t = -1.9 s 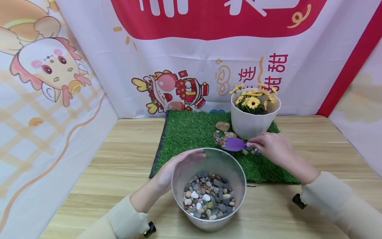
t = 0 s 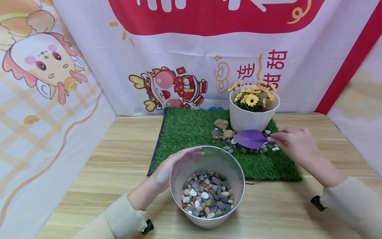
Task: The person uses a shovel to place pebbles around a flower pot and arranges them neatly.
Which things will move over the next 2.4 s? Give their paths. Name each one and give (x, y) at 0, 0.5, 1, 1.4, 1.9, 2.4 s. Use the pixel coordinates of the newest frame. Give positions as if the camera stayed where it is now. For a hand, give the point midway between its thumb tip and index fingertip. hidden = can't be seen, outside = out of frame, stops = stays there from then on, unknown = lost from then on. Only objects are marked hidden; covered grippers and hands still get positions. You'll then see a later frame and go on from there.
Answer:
purple garden shovel: (253, 139) (260, 139) (280, 134) (292, 132) (300, 133) (301, 135)
right hand: (264, 137) (277, 140) (301, 138) (313, 138) (319, 141) (315, 140)

